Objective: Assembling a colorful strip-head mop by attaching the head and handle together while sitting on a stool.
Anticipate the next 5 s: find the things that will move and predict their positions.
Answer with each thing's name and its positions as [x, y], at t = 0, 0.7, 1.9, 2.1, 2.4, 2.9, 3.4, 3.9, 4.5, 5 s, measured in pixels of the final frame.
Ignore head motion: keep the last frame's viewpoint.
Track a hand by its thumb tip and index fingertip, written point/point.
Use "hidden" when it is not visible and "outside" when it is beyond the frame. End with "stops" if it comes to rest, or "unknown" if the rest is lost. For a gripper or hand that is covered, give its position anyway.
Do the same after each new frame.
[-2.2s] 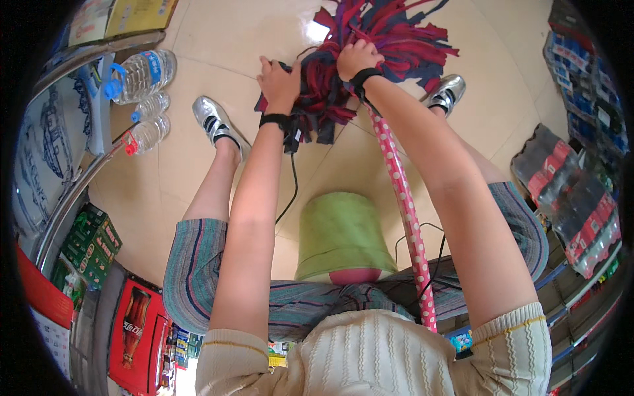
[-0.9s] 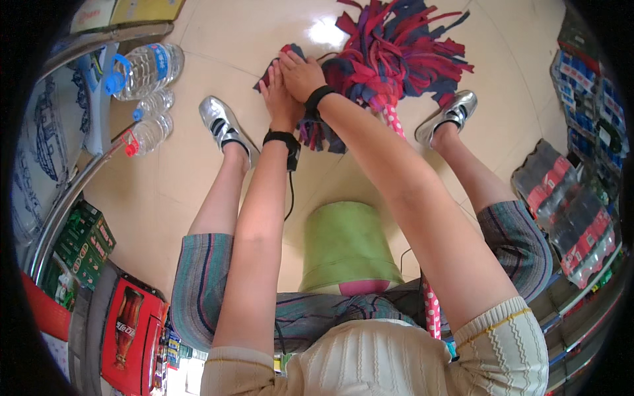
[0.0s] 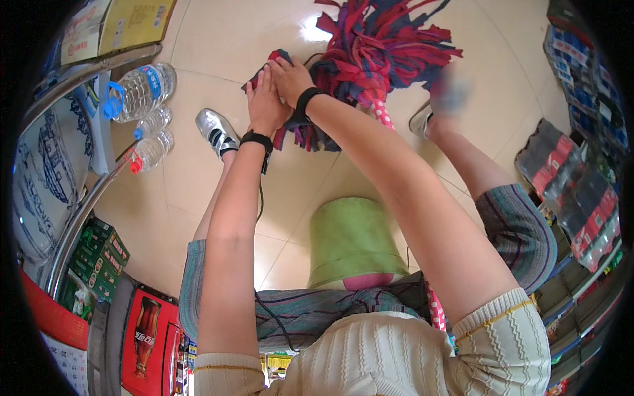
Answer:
left hand: [288, 96]/[274, 69] [289, 116]/[277, 89] [296, 117]/[284, 92] [292, 98]/[279, 72] [289, 104]/[275, 80] [283, 106]/[269, 85] [291, 106]/[277, 81] [288, 106]/[274, 83] [297, 89]/[283, 63] [293, 102]/[278, 76]
right hand: [281, 85]/[272, 68] [285, 107]/[276, 89] [295, 110]/[285, 91] [289, 90]/[280, 73] [285, 96]/[277, 79] [281, 99]/[272, 84] [284, 95]/[277, 78] [282, 98]/[276, 83] [294, 83]/[288, 64] [286, 92]/[279, 75]

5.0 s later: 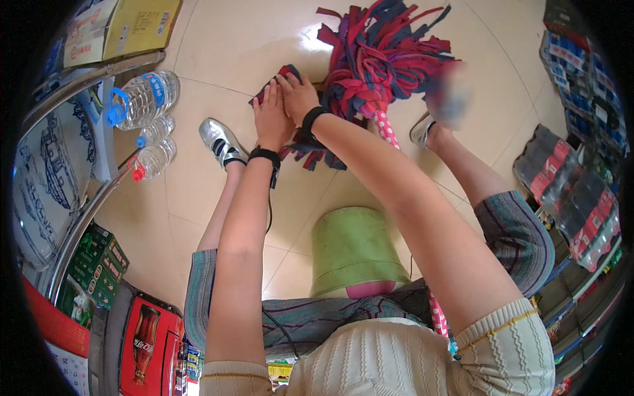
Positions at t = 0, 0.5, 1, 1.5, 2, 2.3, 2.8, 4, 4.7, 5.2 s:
red and navy strip mop with pink polka-dot handle: [378, 113] [375, 113] [378, 112] [377, 113] [372, 116] [359, 105] [363, 112] stops
left hand: [294, 112]/[279, 85] [284, 117]/[268, 91] [291, 114]/[275, 88] [275, 103]/[261, 74] [263, 107]/[241, 84] [259, 65]/[254, 40] [304, 131]/[295, 103] [278, 117]/[266, 90] [286, 128]/[272, 105] [292, 129]/[281, 105]
right hand: [287, 101]/[280, 84] [283, 114]/[274, 94] [290, 112]/[281, 92] [273, 99]/[267, 80] [254, 94]/[247, 82] [264, 61]/[262, 44] [305, 127]/[301, 105] [282, 128]/[273, 96] [291, 137]/[279, 112] [298, 134]/[289, 109]

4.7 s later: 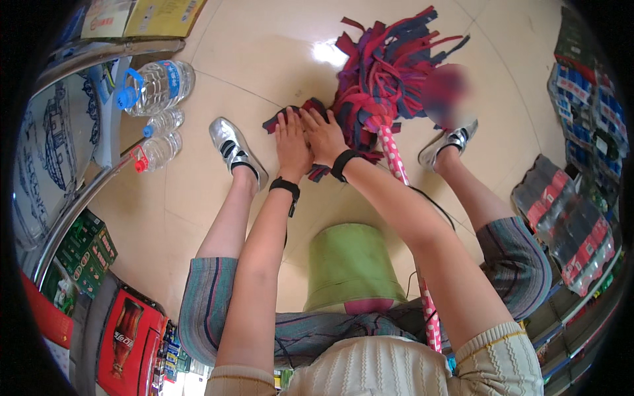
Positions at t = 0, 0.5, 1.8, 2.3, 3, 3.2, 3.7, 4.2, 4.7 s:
red and navy strip mop with pink polka-dot handle: [382, 128] [383, 125] [373, 120] [381, 131] [388, 165] [386, 170] [240, 131] [378, 212] [480, 224]
left hand: [302, 133]/[291, 108] [307, 135]/[300, 109] [293, 122]/[276, 105] [360, 158]/[351, 161] [413, 247]/[423, 239] [436, 252]/[444, 240] [412, 180]/[413, 150] [464, 257]/[457, 247] [490, 307]/[488, 298]
right hand: [305, 143]/[296, 116] [312, 141]/[307, 114] [301, 132]/[296, 117] [424, 267]/[431, 255] [420, 369]/[429, 357] [460, 362]/[470, 354] [487, 316]/[497, 310] [489, 362]/[501, 355] [481, 393]/[496, 387]

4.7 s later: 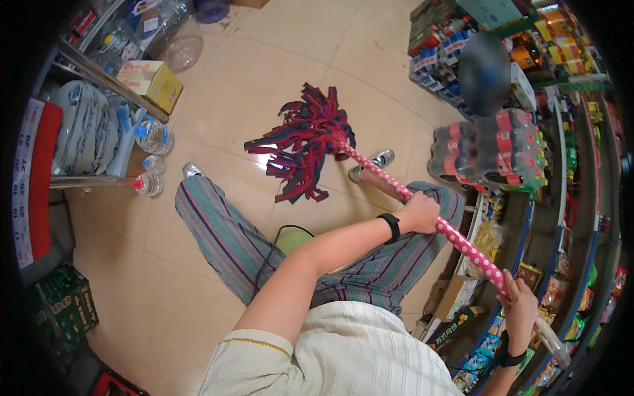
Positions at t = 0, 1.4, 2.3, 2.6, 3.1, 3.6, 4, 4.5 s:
red and navy strip mop with pink polka-dot handle: [343, 146] [340, 163] [220, 140] [270, 160] [237, 136] [284, 165] [224, 141] [266, 163]
left hand: [432, 222]/[423, 216] [425, 234]/[434, 212] [303, 187]/[296, 182] [370, 221]/[361, 214] [329, 188]/[321, 181] [393, 220]/[382, 213] [331, 186]/[324, 179] [383, 220]/[370, 213]
right hand: [505, 296]/[509, 270] [514, 302]/[512, 273] [404, 243]/[396, 222] [471, 276]/[461, 254] [431, 234]/[416, 208] [502, 264]/[490, 236] [442, 235]/[424, 211] [485, 275]/[477, 248]

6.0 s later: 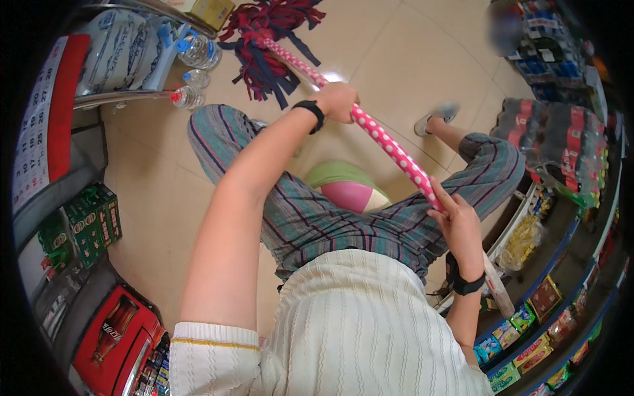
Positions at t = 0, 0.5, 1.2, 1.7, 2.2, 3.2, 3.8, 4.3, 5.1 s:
red and navy strip mop with pink polka-dot handle: [268, 43] [316, 88] [281, 66] [314, 79] [268, 48] [246, 37] [322, 80] [258, 51] [300, 79]
left hand: [357, 121]/[351, 112] [443, 175]/[431, 164] [403, 147]/[392, 137] [429, 172]/[422, 158] [368, 123]/[361, 110] [342, 93]/[332, 80] [438, 174]/[430, 154] [360, 101]/[354, 88] [411, 173]/[405, 156]
right hand: [436, 216]/[439, 180] [536, 278]/[538, 241] [497, 241]/[499, 205] [531, 282]/[544, 250] [463, 225]/[472, 193] [442, 192]/[446, 156] [539, 316]/[561, 277] [489, 212]/[497, 178] [511, 291]/[514, 259]

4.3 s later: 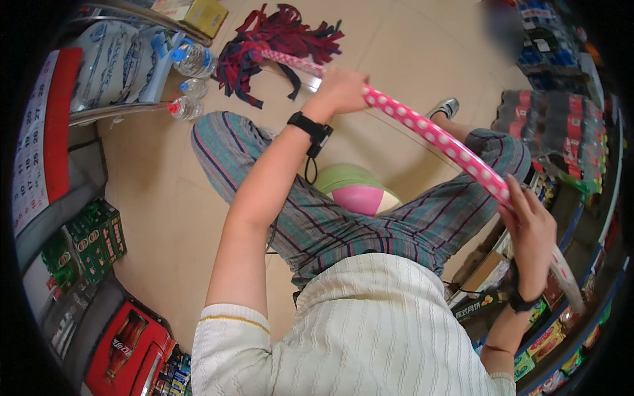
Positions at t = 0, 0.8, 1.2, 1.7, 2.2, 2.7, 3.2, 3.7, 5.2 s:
red and navy strip mop with pink polka-dot handle: [266, 53] [308, 82] [271, 52] [280, 58] [289, 65] [273, 42] [290, 61] [271, 50] [301, 79]
left hand: [369, 103]/[362, 89] [423, 173]/[416, 157] [377, 133]/[371, 121] [392, 143]/[388, 129] [401, 145]/[397, 130] [358, 99]/[355, 87] [399, 172]/[395, 160] [387, 150]/[378, 137] [351, 107]/[347, 108]
right hand: [504, 209]/[511, 176] [527, 284]/[528, 252] [473, 234]/[470, 204] [488, 248]/[487, 217] [505, 249]/[502, 218] [459, 185]/[462, 152] [441, 231]/[437, 203] [425, 205]/[420, 177] [399, 195]/[401, 185]

